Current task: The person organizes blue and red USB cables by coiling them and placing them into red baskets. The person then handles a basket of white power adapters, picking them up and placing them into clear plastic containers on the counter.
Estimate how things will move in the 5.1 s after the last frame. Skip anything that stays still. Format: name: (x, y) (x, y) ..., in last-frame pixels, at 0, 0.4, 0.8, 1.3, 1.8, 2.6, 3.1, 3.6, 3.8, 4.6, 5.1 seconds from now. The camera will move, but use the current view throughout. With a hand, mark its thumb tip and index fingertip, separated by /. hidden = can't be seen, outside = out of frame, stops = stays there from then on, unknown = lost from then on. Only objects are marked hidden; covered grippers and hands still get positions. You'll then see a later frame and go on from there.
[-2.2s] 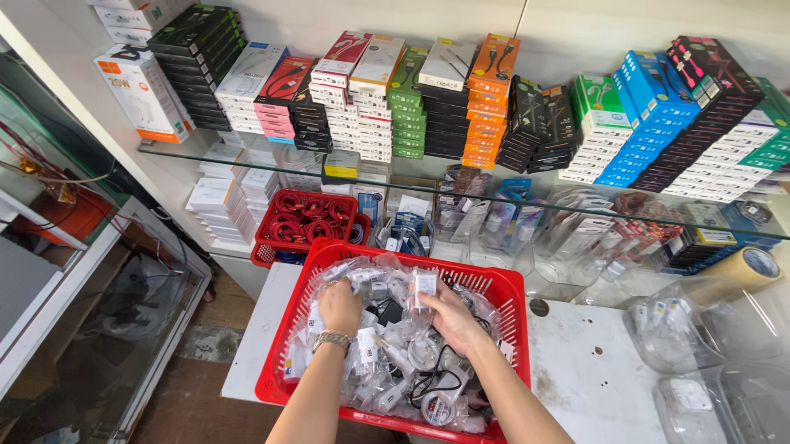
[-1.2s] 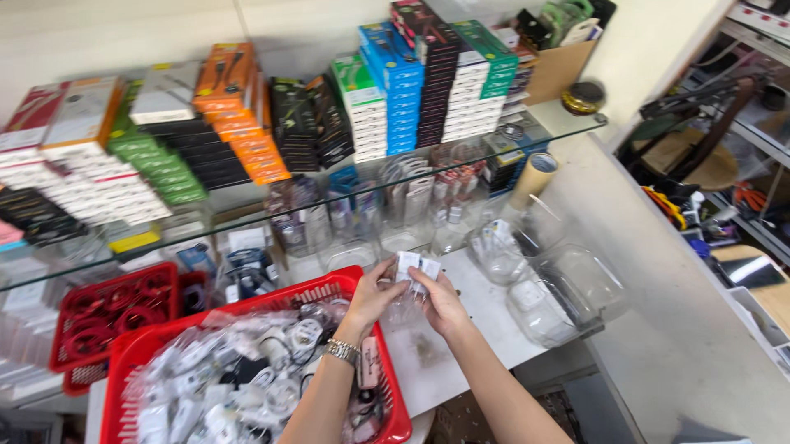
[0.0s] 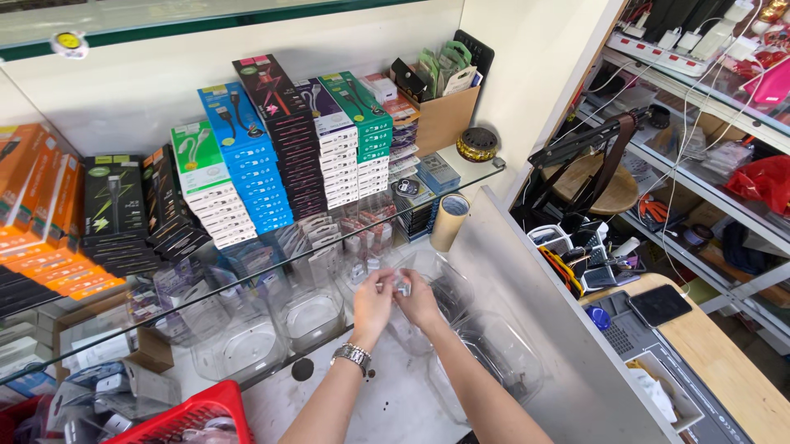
left hand: (389, 279)/(392, 273) (292, 321)/(299, 309) (152, 432)/(154, 415) outside outside outside outside outside outside outside outside
right hand: (392, 291)/(404, 269) (307, 342)/(314, 316) (182, 433)/(189, 406) outside outside outside outside outside outside outside outside/(216, 410)

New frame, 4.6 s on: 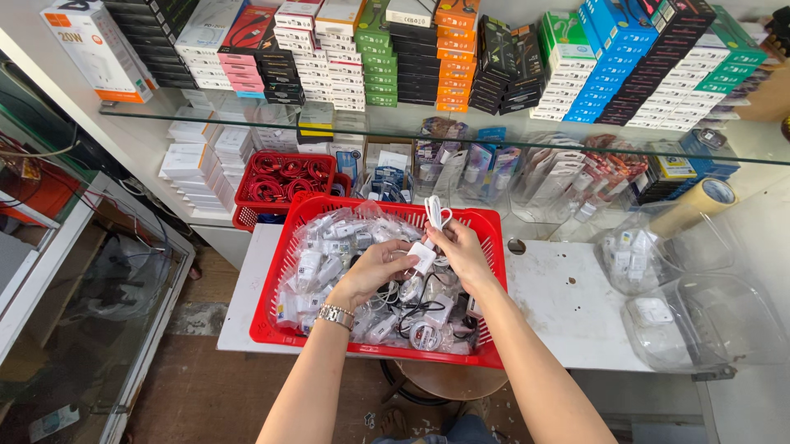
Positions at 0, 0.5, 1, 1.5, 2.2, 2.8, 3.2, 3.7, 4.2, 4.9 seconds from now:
white charger with bundled cable: (428, 238) (477, 242) (474, 253) stops
round coiled white cable: hidden hidden (403, 263) (380, 277) hidden hidden hidden hidden hidden hidden
white two-pin power adapter: hidden hidden hidden hidden (436, 251) (453, 247) (450, 253) (459, 246) (552, 238) (604, 204)
white adapter in plastic wrapper: hidden hidden hidden hidden hidden hidden (383, 265) (430, 242) (504, 230) (558, 208)
left hand: (415, 259)/(419, 252) (419, 298)/(407, 274) (393, 264)/(393, 256) (374, 276)/(370, 269) (419, 245)/(425, 245) (403, 250)/(397, 245) (392, 265)/(383, 253) (424, 255)/(426, 245) (502, 240)/(514, 222) (564, 208)/(565, 199)
right hand: (430, 229)/(425, 229) (471, 247)/(487, 229) (424, 279)/(416, 263) (411, 273)/(424, 260) (443, 261)/(436, 244) (453, 249)/(450, 234) (449, 255)/(446, 236) (439, 255)/(446, 237) (561, 236)/(538, 221) (594, 214)/(591, 208)

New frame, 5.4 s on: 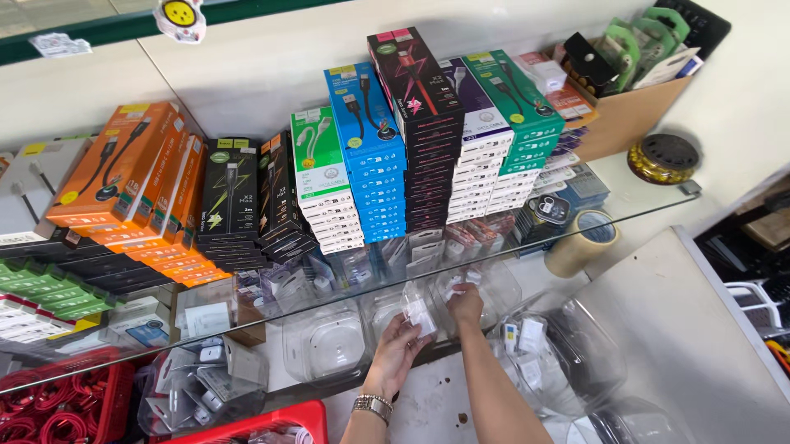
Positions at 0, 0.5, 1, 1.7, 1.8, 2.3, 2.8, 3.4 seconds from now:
white adapter in plastic wrapper: (418, 314) (418, 319) (433, 332) (503, 287) (550, 285) hidden hidden hidden
left hand: (415, 327)/(414, 311) (406, 318)/(422, 310) (419, 351)/(412, 320) (479, 318)/(472, 293) (498, 321)/(503, 303) (471, 369)/(484, 350) (257, 442)/(273, 425) outside
right hand: (455, 296)/(458, 287) (441, 284)/(438, 282) (434, 347)/(431, 325) (503, 293)/(508, 280) (534, 299)/(546, 289) (492, 348)/(497, 325) (282, 443)/(281, 421) outside

